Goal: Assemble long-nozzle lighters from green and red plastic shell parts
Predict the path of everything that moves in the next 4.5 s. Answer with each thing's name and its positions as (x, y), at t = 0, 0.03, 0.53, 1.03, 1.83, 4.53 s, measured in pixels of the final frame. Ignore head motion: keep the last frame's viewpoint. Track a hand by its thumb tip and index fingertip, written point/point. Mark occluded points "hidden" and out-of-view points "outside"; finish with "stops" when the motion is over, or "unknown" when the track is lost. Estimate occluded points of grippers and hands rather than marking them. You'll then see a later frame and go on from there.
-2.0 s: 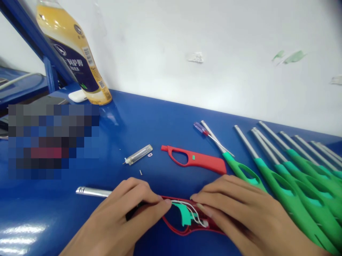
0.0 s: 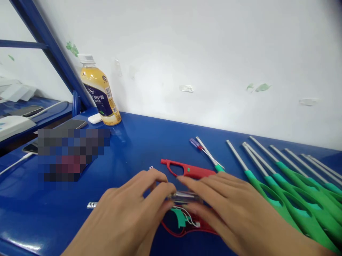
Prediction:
clear fuel tank: (184, 197) (183, 197) (191, 184) (192, 184) (191, 185) (204, 188)
small white valve lever: (151, 168) (151, 168) hidden hidden (149, 191) (193, 185)
left hand: (162, 195)/(172, 198) (163, 194)/(173, 192) (141, 169)/(152, 171) unknown
right hand: (195, 203)/(181, 181) (197, 201)/(183, 186) (204, 186)/(190, 181) (203, 186)/(189, 181) (203, 187)/(190, 182) (227, 194)/(200, 193)

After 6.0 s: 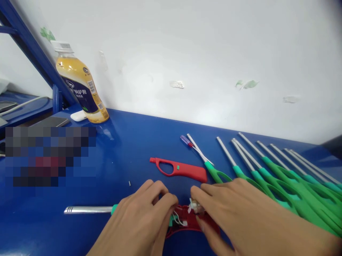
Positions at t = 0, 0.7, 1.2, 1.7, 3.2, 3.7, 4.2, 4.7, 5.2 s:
red lighter body with metal nozzle: (176, 218) (173, 223) (172, 224) (175, 220) (176, 222) (177, 219) (177, 219) stops
clear fuel tank: (197, 207) (191, 216) (190, 228) (193, 199) (182, 206) (187, 203) (186, 203) (184, 204) (183, 205)
small white valve lever: (190, 207) (184, 218) (184, 232) (186, 199) (179, 204) (184, 202) (182, 201) (184, 201) (186, 201)
left hand: (163, 205)/(173, 215) (159, 209)/(169, 219) (159, 208)/(169, 216) (159, 206)/(170, 215) (156, 212)/(175, 214) (165, 203)/(173, 210) (171, 204)/(176, 205) (161, 209)/(175, 213) (161, 208)/(177, 208)
right hand: (204, 209)/(200, 209) (194, 209)/(190, 211) (188, 207)/(191, 217) (192, 208)/(194, 208) (204, 204)/(192, 217) (212, 207)/(197, 211) (215, 196)/(196, 210) (206, 195)/(198, 215) (203, 198)/(199, 217)

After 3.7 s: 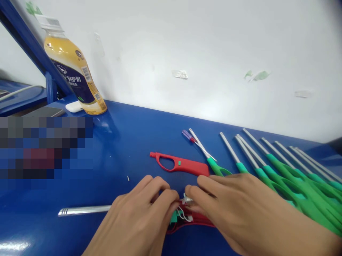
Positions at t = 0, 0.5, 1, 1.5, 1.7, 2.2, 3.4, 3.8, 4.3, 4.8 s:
red lighter body with metal nozzle: (177, 216) (178, 217) (177, 218) (176, 219) (182, 217) (182, 214) (180, 210) (180, 212) (170, 215) (168, 215)
red shell cover half: (180, 164) (180, 164) (180, 164) (180, 164) (180, 164) (180, 164) (180, 164) (179, 164) (186, 179) (182, 213)
clear fuel tank: (188, 201) (188, 201) (186, 202) (185, 203) (190, 199) (197, 205) (202, 208) (202, 208) (202, 208) hidden
small white valve lever: (185, 199) (184, 199) (186, 199) (187, 198) (188, 198) (189, 206) hidden (186, 207) (186, 207) hidden
left hand: (165, 199)/(173, 206) (172, 200)/(176, 201) (161, 206)/(175, 209) (160, 204)/(177, 205) (171, 203)/(179, 199) (178, 215)/(181, 211) (177, 216)/(174, 221) (181, 220)/(176, 221) (134, 186)/(156, 161) (126, 208)/(148, 209)
right hand: (214, 204)/(199, 208) (219, 194)/(198, 207) (210, 193)/(200, 213) (206, 196)/(201, 215) (203, 203)/(196, 201) (205, 214)/(202, 212) (211, 205)/(188, 198) (202, 174)/(184, 160) (242, 195)/(194, 178) (222, 218)/(190, 214)

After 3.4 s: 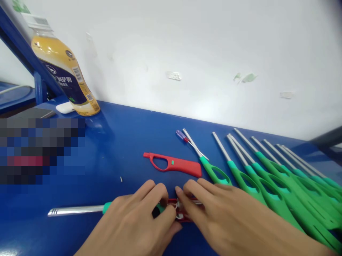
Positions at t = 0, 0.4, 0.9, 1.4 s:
red lighter body with metal nozzle: (172, 208) (172, 210) (161, 213) (161, 214)
red shell cover half: (173, 164) (172, 163) (176, 177) (173, 211)
left hand: (170, 215)/(167, 219) (173, 217)/(168, 219) (126, 186)/(148, 161) (118, 209)/(141, 209)
right hand: (201, 202)/(180, 196) (194, 173)/(178, 160) (229, 191)/(185, 176) (212, 214)/(182, 212)

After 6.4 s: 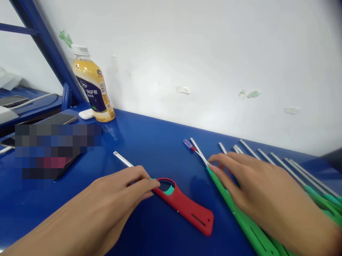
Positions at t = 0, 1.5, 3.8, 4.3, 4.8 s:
red lighter body with metal nozzle: (172, 195) (181, 187) (176, 190) (184, 194) (182, 194)
small screw: hidden hidden (193, 209) (223, 223) hidden
purple-handled screwdriver: (193, 149) (251, 134) hidden (276, 213) (277, 206)
right hand: (215, 167)/(209, 164) (220, 181)/(223, 180) unknown

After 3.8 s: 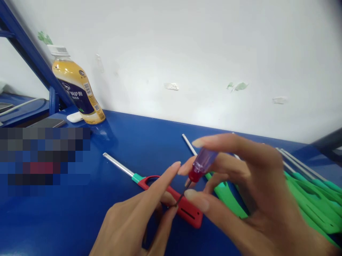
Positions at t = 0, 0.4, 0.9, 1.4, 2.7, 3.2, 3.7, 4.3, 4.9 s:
red lighter body with metal nozzle: (158, 188) (168, 191) (168, 191) (167, 192) (166, 204) (166, 199) stops
small screw: (176, 205) (207, 217) hidden hidden hidden hidden hidden hidden hidden
purple-handled screwdriver: hidden (237, 203) (243, 195) (248, 190) hidden (226, 180) (208, 179) (212, 183) (217, 185)
left hand: (167, 203)/(180, 168) (189, 210)/(206, 182) (195, 209)/(204, 218) (184, 207)/(199, 218) (172, 213)/(186, 195) (167, 207)/(182, 190) stops

